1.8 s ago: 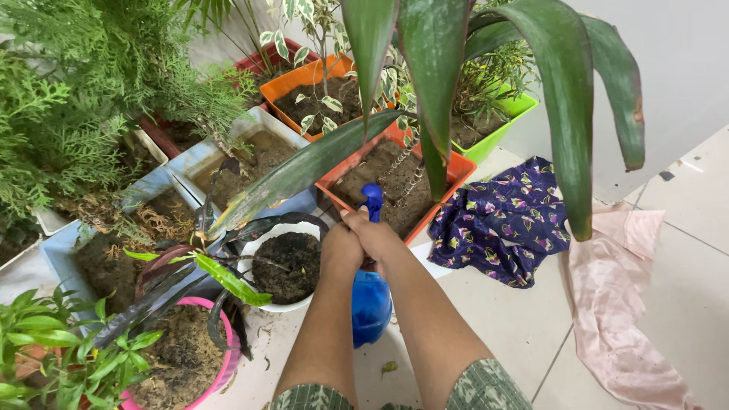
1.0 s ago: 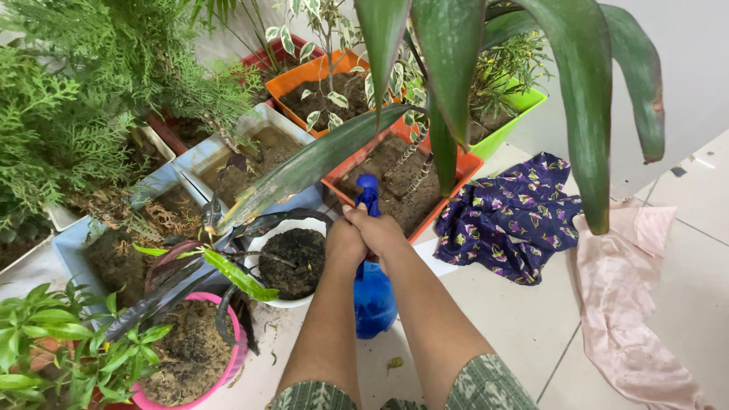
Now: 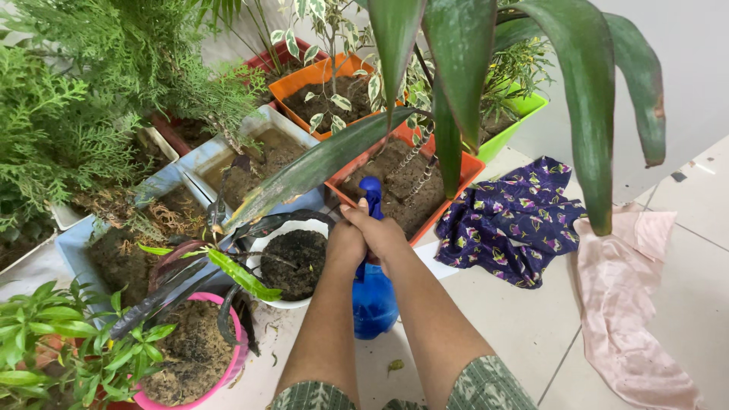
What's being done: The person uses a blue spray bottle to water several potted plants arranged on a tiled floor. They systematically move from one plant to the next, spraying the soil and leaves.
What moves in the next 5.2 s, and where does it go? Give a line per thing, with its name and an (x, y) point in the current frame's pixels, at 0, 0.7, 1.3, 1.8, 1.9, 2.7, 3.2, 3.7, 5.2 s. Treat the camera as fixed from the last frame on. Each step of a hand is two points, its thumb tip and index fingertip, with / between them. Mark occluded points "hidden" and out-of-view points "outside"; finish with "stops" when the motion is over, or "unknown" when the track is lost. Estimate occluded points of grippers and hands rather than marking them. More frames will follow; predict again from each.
blue spray bottle: (372, 277) (375, 279) (376, 280) (377, 280) (377, 282) (381, 275) (370, 264) (393, 269) (562, 189)
left hand: (365, 201)/(365, 226) (375, 208)/(371, 226) (376, 211)/(370, 228) (377, 213)/(369, 228) (378, 212)/(369, 227) (374, 199)/(369, 225) (398, 201)/(390, 215) (424, 201)/(410, 231) (580, 125)/(553, 155)
right hand: (346, 209)/(351, 230) (355, 210)/(362, 232) (359, 208)/(367, 233) (363, 210)/(365, 233) (362, 211)/(365, 233) (366, 195)/(369, 219) (385, 196)/(384, 214) (406, 210)/(407, 230) (574, 131)/(545, 162)

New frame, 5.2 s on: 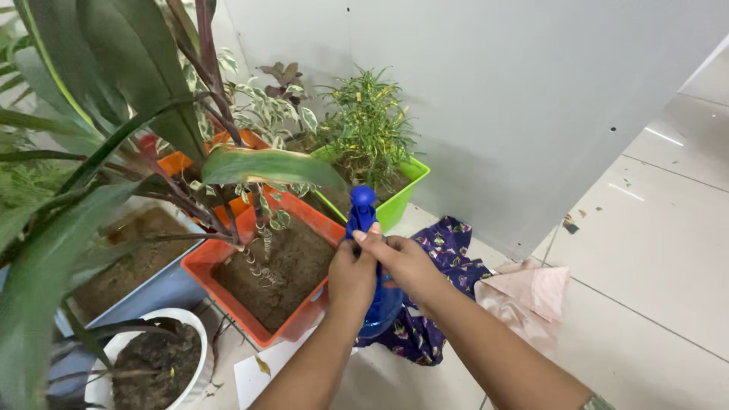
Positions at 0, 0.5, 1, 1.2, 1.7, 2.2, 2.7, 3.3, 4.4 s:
blue spray bottle: (376, 285) (386, 260) (377, 259) (356, 264) (362, 244) (358, 228) (357, 226) (359, 230) (344, 210)
left hand: (375, 222)/(373, 246) (401, 193)/(387, 220) (384, 200)/(387, 229) (371, 205)/(372, 225) (375, 199)/(376, 217) (377, 186)/(376, 201) (370, 185)/(373, 201) (370, 185)/(374, 200) (349, 152)/(361, 166)
right hand: (363, 233)/(368, 254) (417, 199)/(395, 213) (395, 206)/(381, 225) (395, 193)/(380, 223) (367, 191)/(361, 213) (373, 178)/(364, 196) (370, 180)/(363, 197) (372, 181)/(370, 200) (375, 143)/(365, 177)

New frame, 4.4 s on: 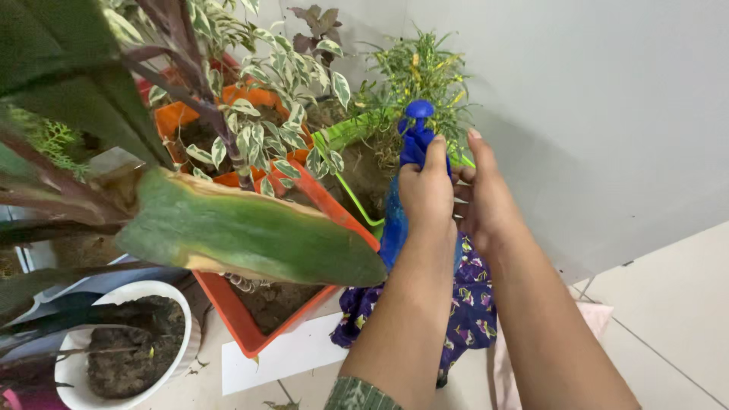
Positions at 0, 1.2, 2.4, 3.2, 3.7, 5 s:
left hand: (435, 137)/(443, 157) (435, 146)/(433, 168) (436, 151)/(434, 169) (432, 149)/(443, 166) (426, 152)/(430, 167) (422, 158)/(426, 174)
right hand: (476, 136)/(444, 174) (445, 141)/(425, 156) (445, 145)/(427, 165) (441, 144)/(424, 167) (432, 146)/(418, 163) (430, 152)/(416, 172)

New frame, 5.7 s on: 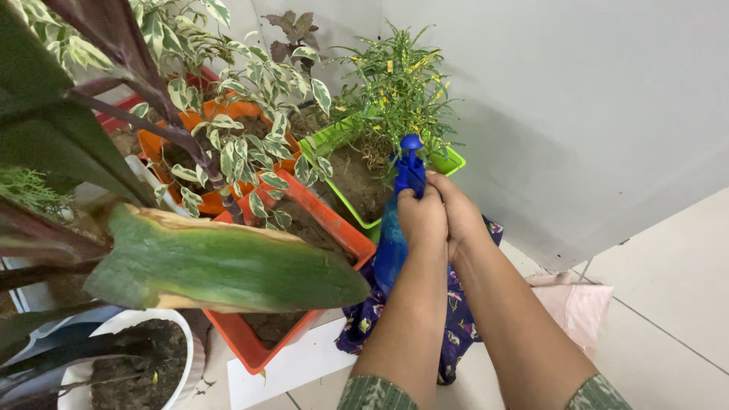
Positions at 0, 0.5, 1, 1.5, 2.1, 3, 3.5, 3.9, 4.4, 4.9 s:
blue spray bottle: (400, 228) (402, 229) (403, 235) (405, 230) (401, 238) (395, 271) (401, 265) (403, 250) (397, 252) (397, 253)
left hand: (430, 175)/(427, 188) (430, 171)/(427, 191) (427, 182)/(425, 201) (427, 178)/(427, 198) (425, 179)/(425, 199) (429, 199)/(414, 231) (402, 198)/(408, 221) (432, 192)/(424, 212) (423, 194)/(417, 213) (421, 192)/(417, 217)
right hand: (432, 169)/(417, 179) (432, 165)/(418, 179) (430, 174)/(413, 187) (430, 174)/(418, 190) (430, 174)/(414, 197) (446, 192)/(406, 230) (421, 194)/(395, 225) (445, 185)/(423, 209) (445, 180)/(421, 212) (426, 188)/(415, 214)

